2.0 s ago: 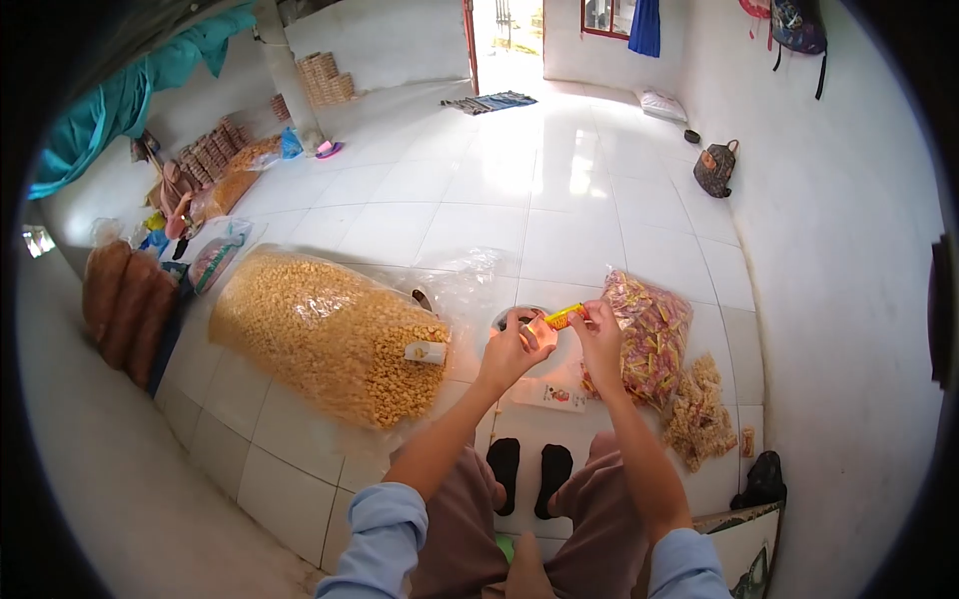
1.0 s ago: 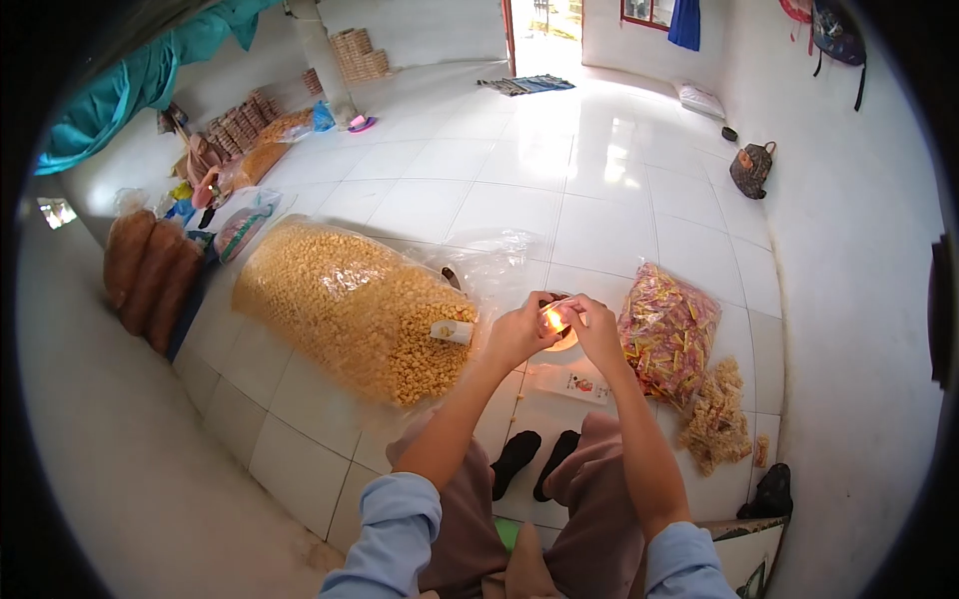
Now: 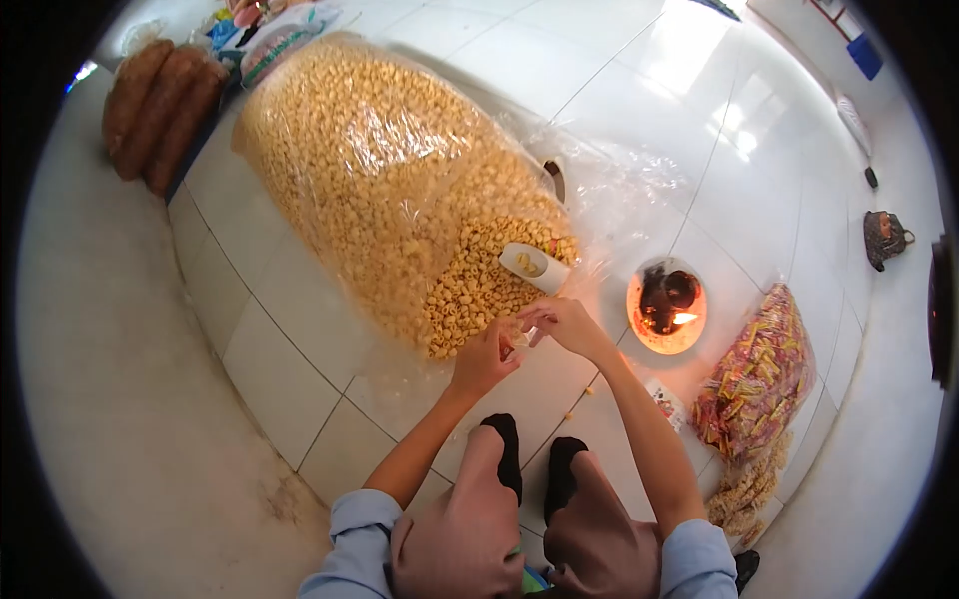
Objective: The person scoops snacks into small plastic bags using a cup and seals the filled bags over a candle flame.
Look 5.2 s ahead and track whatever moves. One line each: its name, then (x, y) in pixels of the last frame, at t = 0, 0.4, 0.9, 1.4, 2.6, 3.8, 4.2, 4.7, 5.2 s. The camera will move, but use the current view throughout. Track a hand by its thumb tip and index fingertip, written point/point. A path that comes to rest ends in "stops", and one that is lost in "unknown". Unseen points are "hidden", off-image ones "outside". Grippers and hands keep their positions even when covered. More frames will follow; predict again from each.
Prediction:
small clear plastic bag: (517, 337) (484, 321) (466, 314) (472, 304) (478, 275) (506, 244) (518, 253) (510, 249) (510, 250)
white plastic scoop cup: (535, 267) (531, 265) (517, 269) (523, 256) (539, 231) (512, 283) stops
left hand: (519, 355)/(507, 328) (501, 326)/(483, 308) (481, 322)/(456, 305) (491, 313)/(466, 292) (492, 285)/(472, 267) (505, 274)/(500, 259) (514, 249)/(509, 235) (497, 235)/(489, 226) (517, 268)/(497, 223)
right hand: (537, 325)/(521, 314) (545, 280)/(548, 251) (533, 283)/(524, 247) (544, 278)/(535, 233) (559, 260)/(554, 221) (526, 220)/(529, 216) (528, 236)/(532, 229) (513, 277)/(525, 244) (531, 266)/(535, 255)

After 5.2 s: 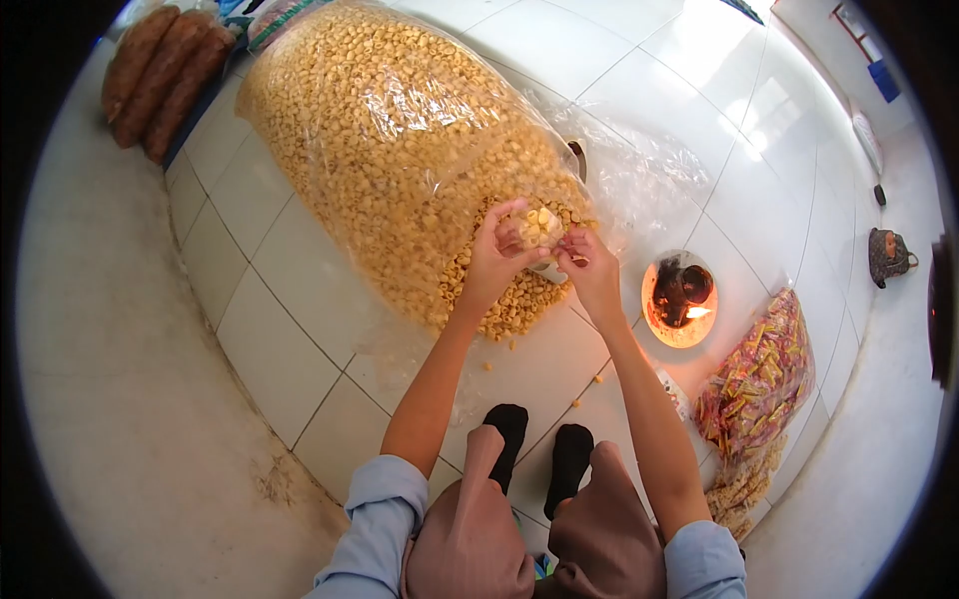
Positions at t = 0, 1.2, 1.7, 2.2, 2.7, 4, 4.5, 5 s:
small clear plastic bag: (538, 231) (549, 233) (549, 247) (548, 250) stops
left hand: (547, 251)/(528, 202) (539, 257)/(537, 236) (546, 227)/(543, 219) (550, 238)/(549, 221) (548, 243)/(544, 224) (547, 252)/(541, 224) (551, 251)/(546, 234) (553, 263)/(548, 232)
right hand: (558, 250)/(563, 238) (565, 237)/(580, 204) (566, 236)/(572, 224) (563, 238)/(570, 231) (563, 237)/(565, 228) (564, 239)/(569, 232) (559, 241)/(566, 228) (572, 224)/(572, 218)

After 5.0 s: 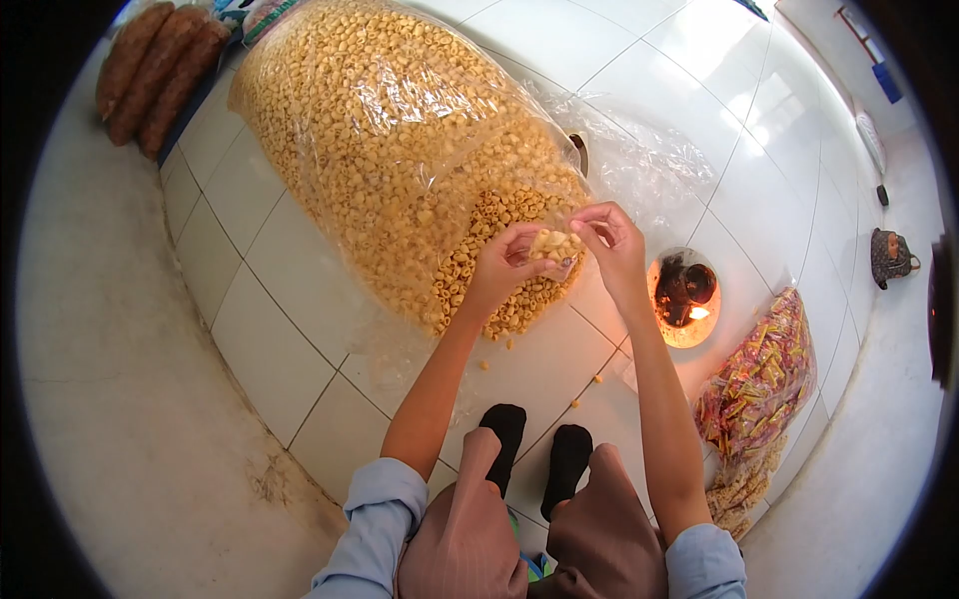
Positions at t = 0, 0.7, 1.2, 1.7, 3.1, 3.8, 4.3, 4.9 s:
small clear plastic bag: (554, 252) (548, 263) (535, 259) (567, 260) (560, 232) (564, 242) (559, 242) (568, 228)
yellow and red seasoning sachet: (565, 267) (550, 281) (549, 287) hidden (544, 262) (542, 255) (558, 245) (565, 231)
left hand: (553, 263)/(548, 230) (535, 235)/(538, 223) (545, 250)/(543, 231) (560, 279)/(554, 236) (539, 252)/(539, 242) (545, 245)/(539, 235) (539, 243)/(534, 230) (549, 258)/(528, 201)
right hand: (573, 223)/(574, 215) (562, 233)/(564, 229) (566, 230)/(567, 220) (578, 233)/(570, 227) (563, 249)/(579, 188) (553, 254)/(576, 191) (571, 233)/(582, 218) (574, 230)/(586, 226)

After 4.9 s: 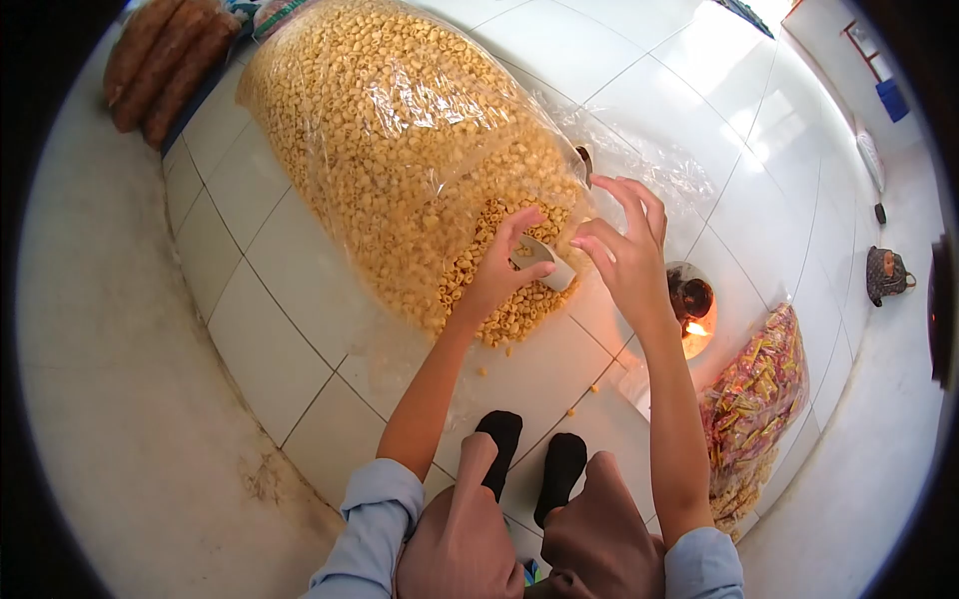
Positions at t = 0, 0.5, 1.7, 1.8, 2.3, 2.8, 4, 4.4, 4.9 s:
small clear plastic bag: (577, 240) (553, 265) (528, 273) (518, 272) (489, 264) (485, 267) (501, 252) (511, 251) (538, 258)
white plastic scoop cup: (542, 262) (542, 262) (542, 262) (542, 262) (553, 243) (537, 251) (583, 213) (546, 269) hidden
left hand: (555, 268)/(536, 212) (566, 276)/(558, 243) (550, 294)/(536, 258) (542, 292)/(526, 262) (510, 289)/(485, 272) (508, 287)/(479, 272) (514, 273)/(494, 249) (517, 273)/(504, 253) (536, 249)/(532, 227)
right hand: (583, 242)/(594, 238) (575, 252)/(583, 249) (558, 255)/(559, 249) (561, 247)/(560, 238) (567, 269)/(571, 231) (548, 280)/(551, 238) (615, 237)/(608, 193) (538, 270)/(556, 233) (545, 255)/(550, 238)

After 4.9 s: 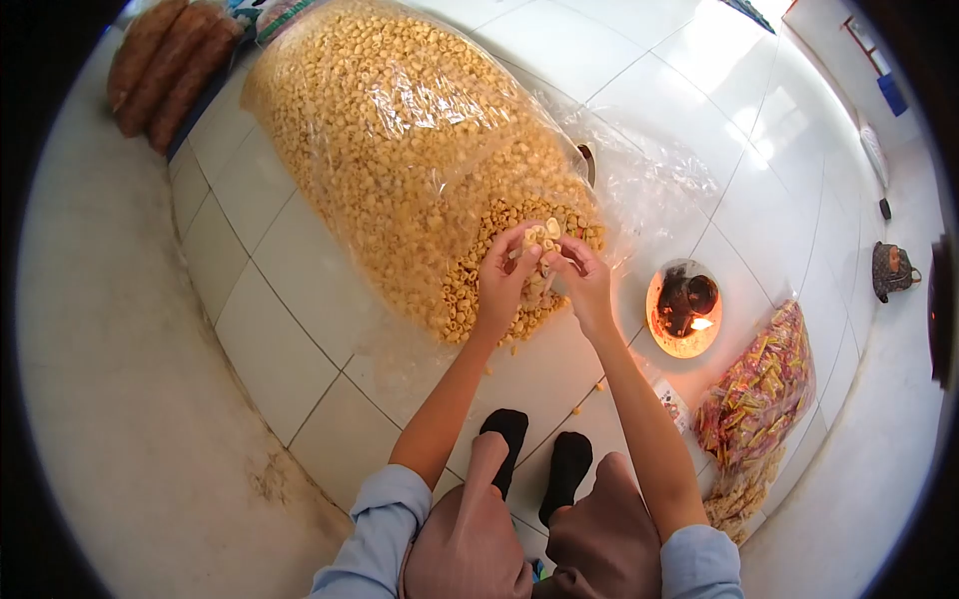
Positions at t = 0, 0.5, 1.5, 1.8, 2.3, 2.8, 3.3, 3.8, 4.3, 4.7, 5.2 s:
small clear plastic bag: (539, 256) (542, 279) (534, 288) (534, 286) (532, 262) (620, 262) (770, 443) (767, 420) (773, 428) (786, 424) (782, 423)
left hand: (538, 247)/(533, 225) (536, 249)/(539, 246) (525, 252)/(529, 258) (525, 253)/(529, 252) (519, 234)/(523, 232) (632, 178)/(626, 165) (846, 386)/(821, 344) (796, 345)/(791, 318) (797, 333)/(781, 301) (797, 364)/(787, 320) (790, 359)/(790, 325)
right hand: (547, 253)/(552, 236) (553, 254)/(554, 242) (537, 255)/(537, 261) (543, 258)/(544, 256) (551, 237)/(554, 226) (672, 178)/(671, 164) (829, 429)/(834, 355) (834, 381)/(830, 369) (838, 380)/(845, 372) (843, 379)/(845, 374) (842, 387)/(853, 386)

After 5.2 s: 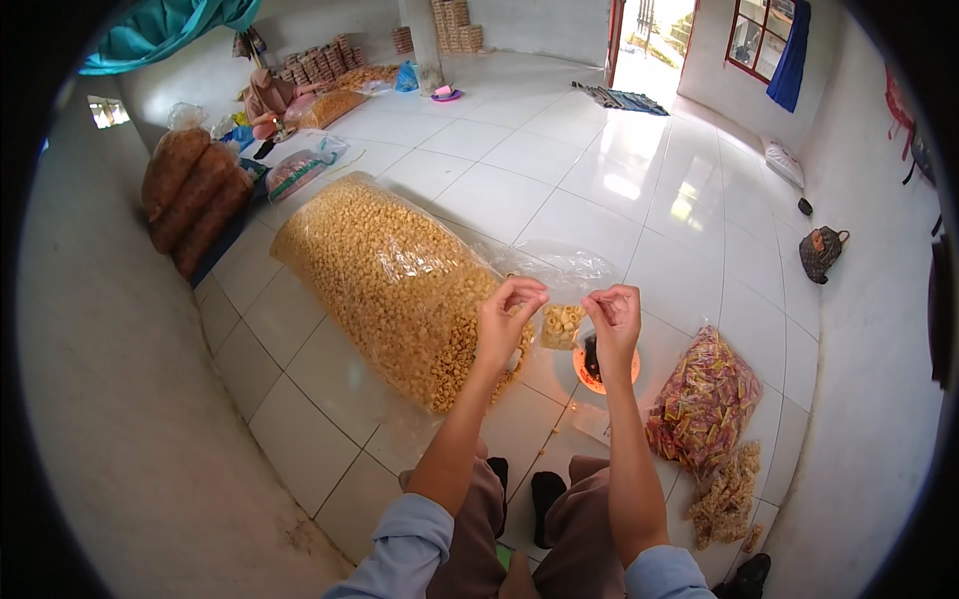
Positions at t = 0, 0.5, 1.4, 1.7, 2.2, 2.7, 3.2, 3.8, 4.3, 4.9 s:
small clear plastic bag: (562, 323) (560, 326) (554, 321) (554, 333) (553, 342) (603, 368) (663, 409) (610, 405) stops
left hand: (542, 297)/(536, 287) (544, 300)/(533, 281) (538, 304)/(541, 295) (538, 307)/(539, 300) (556, 316)/(554, 307) (603, 327)/(603, 323) (673, 374)/(671, 371) (607, 385)/(605, 385) (602, 391)/(599, 390) (594, 384)/(593, 388)
right hand: (588, 299)/(597, 296) (584, 303)/(586, 299) (579, 311)/(581, 298) (582, 311)/(583, 306) (577, 315)/(578, 313) (626, 333)/(637, 306) (693, 379)/(689, 375) (626, 383)/(622, 382) (618, 392)/(616, 393) (615, 385)/(613, 387)

